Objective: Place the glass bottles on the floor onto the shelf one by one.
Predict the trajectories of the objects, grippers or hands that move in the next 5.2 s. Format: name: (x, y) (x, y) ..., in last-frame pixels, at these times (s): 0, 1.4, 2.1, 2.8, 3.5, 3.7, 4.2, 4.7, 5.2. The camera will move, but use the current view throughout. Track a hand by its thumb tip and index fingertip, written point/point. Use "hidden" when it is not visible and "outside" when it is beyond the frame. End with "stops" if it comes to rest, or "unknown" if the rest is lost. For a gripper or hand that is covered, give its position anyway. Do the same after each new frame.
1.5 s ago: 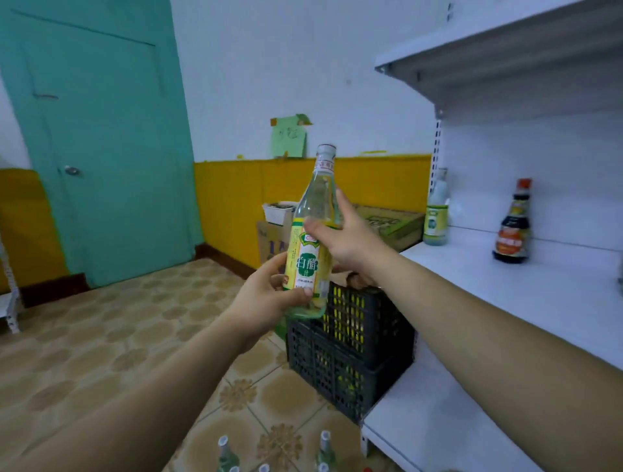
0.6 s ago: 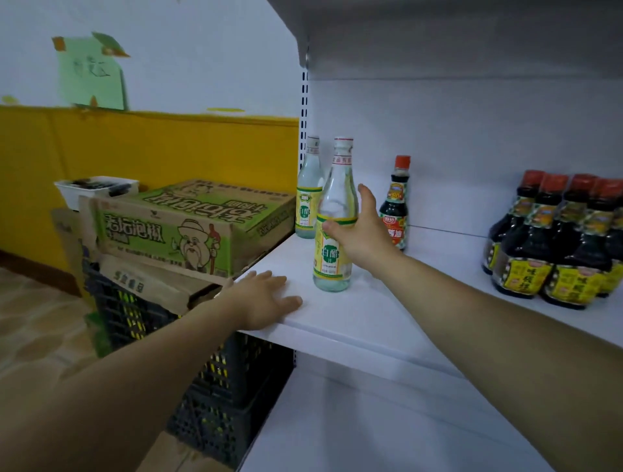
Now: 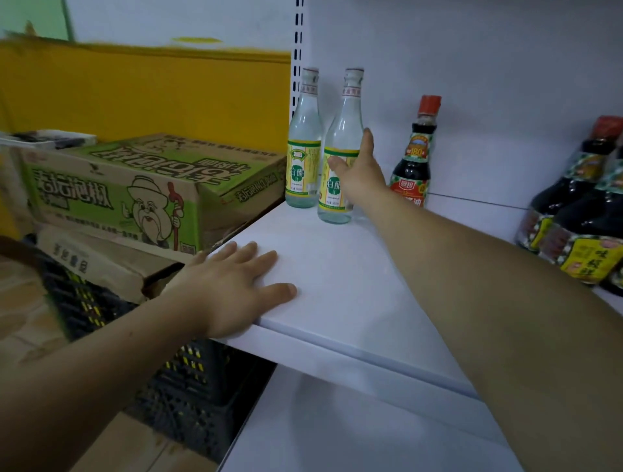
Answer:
clear glass vinegar bottle: hidden outside outside outside hidden hidden (98, 366) (339, 185) (289, 156)
left hand: (291, 288)/(280, 245) outside outside outside unknown
right hand: (332, 154)/(367, 129) outside/(95, 266) outside outside unknown

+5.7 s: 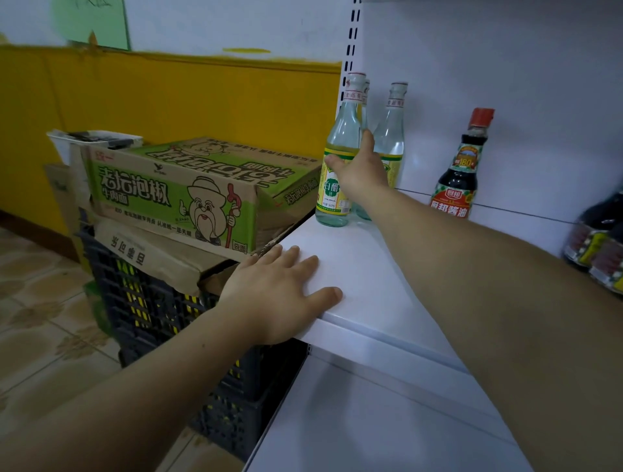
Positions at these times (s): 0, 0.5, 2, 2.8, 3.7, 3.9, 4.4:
clear glass vinegar bottle: hidden hidden outside outside hidden (449, 260) (427, 187)
left hand: (338, 288)/(321, 247) (337, 287)/(320, 248) outside outside unknown
right hand: (327, 153)/(362, 130) (328, 154)/(368, 130) outside outside unknown

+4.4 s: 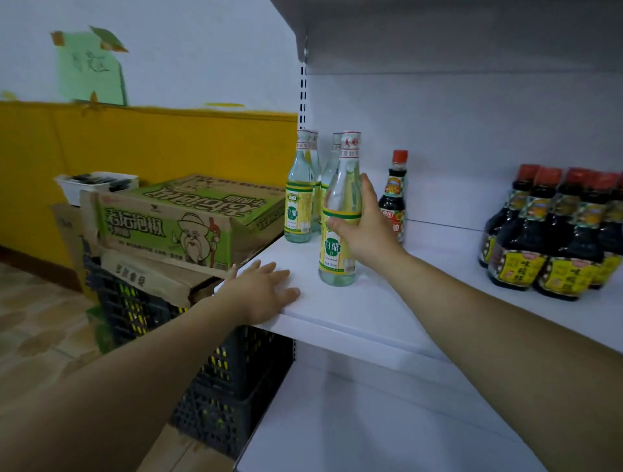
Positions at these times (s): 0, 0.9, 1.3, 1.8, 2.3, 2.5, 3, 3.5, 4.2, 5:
clear glass vinegar bottle: (342, 216) (329, 196) stops
clear glass vinegar bottle: outside outside outside outside outside outside outside outside outside (305, 225)
left hand: (298, 289)/(290, 267) (296, 292)/(294, 268) (298, 290)/(293, 267) (222, 322)/(217, 286) outside outside outside outside outside (267, 316)/(253, 279)
right hand: (327, 218)/(359, 173) (318, 197)/(346, 169) (318, 196)/(347, 169) (229, 251)/(257, 211) outside/(24, 460) outside outside (137, 456)/(142, 431) outside (291, 232)/(329, 183)

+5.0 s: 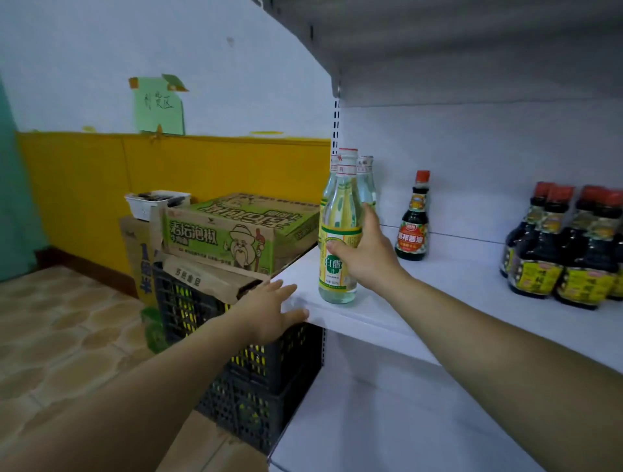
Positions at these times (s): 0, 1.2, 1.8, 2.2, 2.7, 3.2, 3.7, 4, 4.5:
clear glass vinegar bottle: (341, 234) (320, 213) stops
clear glass vinegar bottle: outside outside outside outside outside outside outside outside (62, 328)
left hand: (308, 308)/(295, 279) (313, 294)/(308, 272) (310, 294)/(304, 269) (209, 355)/(200, 322) outside outside outside outside (90, 424)/(60, 328)
right hand: (329, 239)/(360, 200) (311, 218)/(339, 199) (310, 224)/(345, 205) (221, 271)/(247, 237) outside/(63, 436) outside outside outside (41, 310)/(126, 226)

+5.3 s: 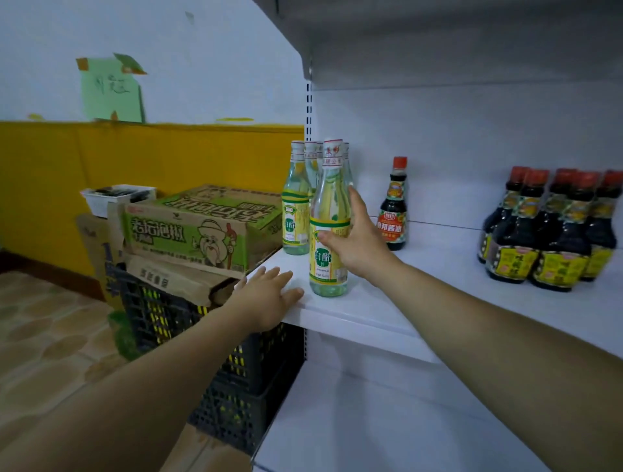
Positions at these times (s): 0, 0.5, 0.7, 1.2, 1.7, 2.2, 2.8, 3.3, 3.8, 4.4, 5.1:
clear glass vinegar bottle: (330, 226) (327, 210) (326, 207) (326, 204) (324, 207) (328, 199) stops
clear glass vinegar bottle: outside outside outside outside outside outside outside outside outside outside (314, 231)
left hand: (299, 287)/(289, 266) (301, 287)/(293, 268) (301, 289)/(295, 269) (301, 288)/(294, 268) (283, 292)/(272, 264) outside/(115, 437) outside outside outside unknown
right hand: (317, 231)/(347, 184) (317, 219)/(340, 190) (316, 216)/(341, 187) (317, 212)/(342, 189) (309, 211)/(339, 177) (123, 402)/(155, 333) outside outside outside unknown

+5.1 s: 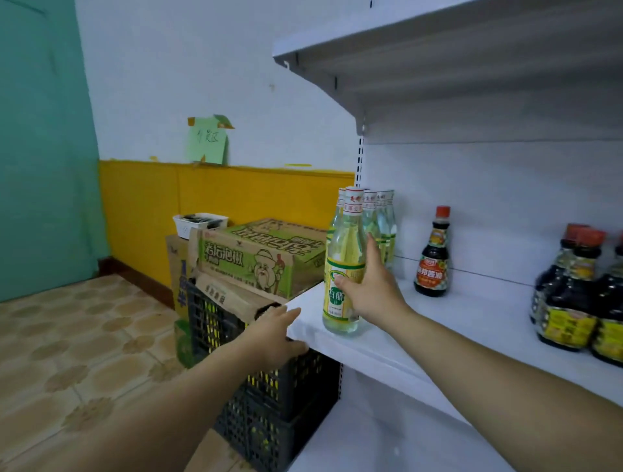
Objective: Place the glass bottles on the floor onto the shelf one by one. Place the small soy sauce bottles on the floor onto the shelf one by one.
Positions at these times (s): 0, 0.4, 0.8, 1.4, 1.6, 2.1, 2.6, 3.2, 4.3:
clear glass vinegar bottle: (346, 270) (338, 258) (324, 248) (327, 247) (326, 248) (328, 241) stops
small red-capped soy sauce bottle: outside outside outside outside outside outside outside outside (85, 429)
left hand: (309, 341)/(298, 301) (318, 325)/(307, 300) (317, 327)/(308, 303) (316, 327)/(308, 303) (316, 324)/(307, 297) outside/(131, 434) outside outside outside/(46, 451)
right hand: (335, 275)/(369, 229) (329, 267)/(358, 229) (312, 256)/(342, 224) (314, 255)/(345, 224) (313, 256)/(346, 226) (171, 369)/(202, 321) outside outside (54, 366)/(82, 332)

